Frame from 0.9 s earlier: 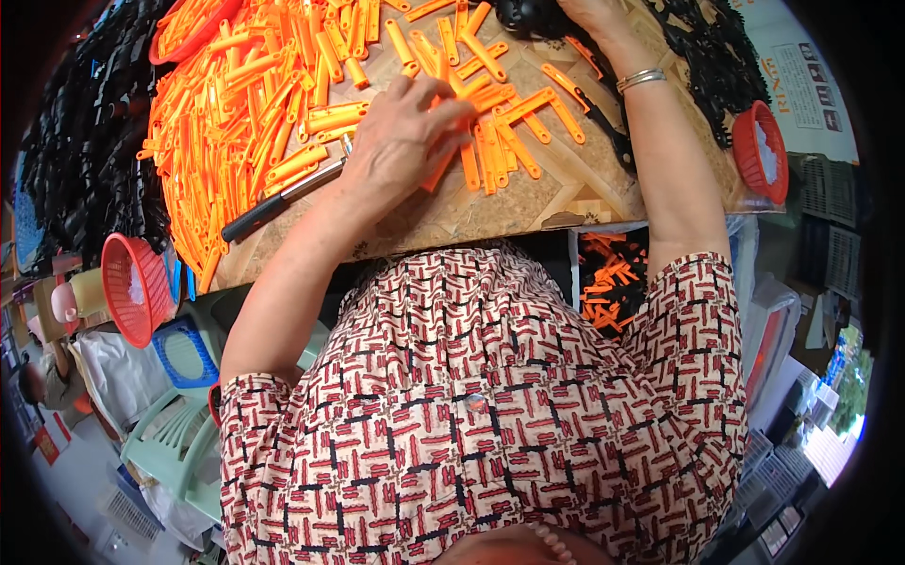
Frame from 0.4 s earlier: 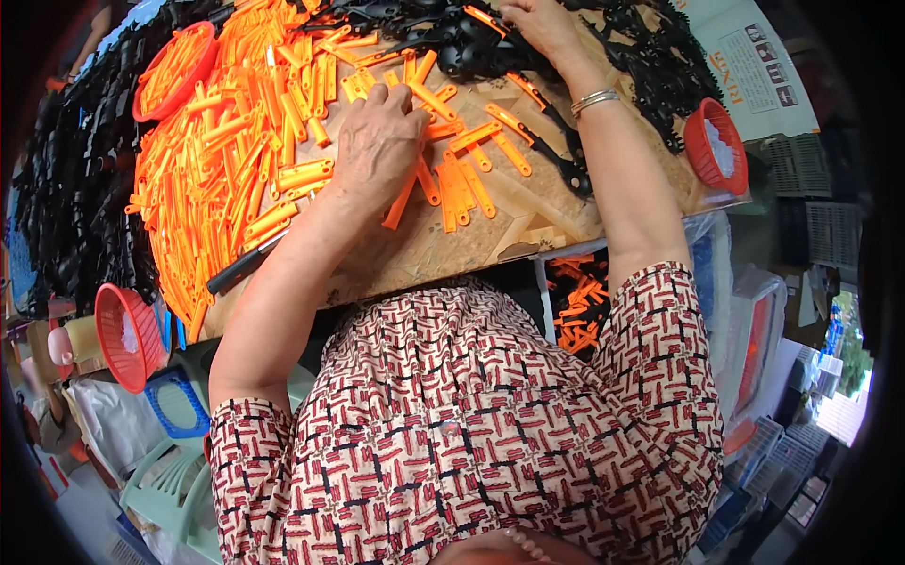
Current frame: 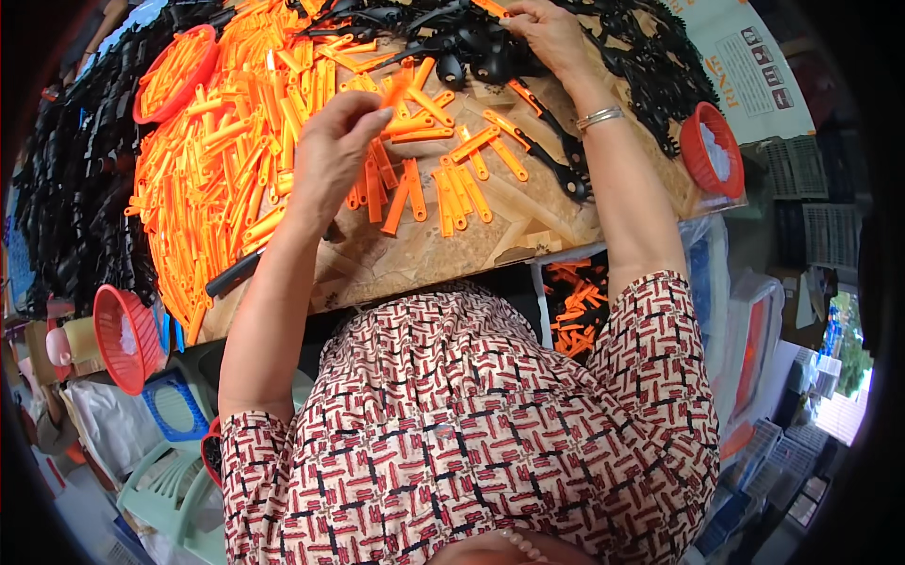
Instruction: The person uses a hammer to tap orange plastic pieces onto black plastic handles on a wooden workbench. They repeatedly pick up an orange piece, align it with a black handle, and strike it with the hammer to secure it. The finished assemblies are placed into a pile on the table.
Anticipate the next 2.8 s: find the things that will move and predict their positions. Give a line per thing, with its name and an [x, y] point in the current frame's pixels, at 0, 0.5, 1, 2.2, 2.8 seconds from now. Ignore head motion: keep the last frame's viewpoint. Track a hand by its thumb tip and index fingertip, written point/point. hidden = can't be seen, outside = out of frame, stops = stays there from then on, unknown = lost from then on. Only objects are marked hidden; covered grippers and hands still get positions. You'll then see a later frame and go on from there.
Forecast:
orange plastic handle piece: [394, 93] [361, 131] [358, 177] [359, 215] [363, 222]
black pasta server with orange handle: [506, 16] [547, 41] hidden [596, 132] [596, 132]
left hand: [387, 110]/[384, 110] [369, 147]/[366, 143] [364, 178]/[361, 164] [368, 224]/[368, 202] [372, 234]/[373, 214]
right hand: [507, 20]/[508, 12] [545, 44]/[535, 31] [555, 77]/[563, 67] [421, 219]/[402, 228] [421, 222]/[401, 230]

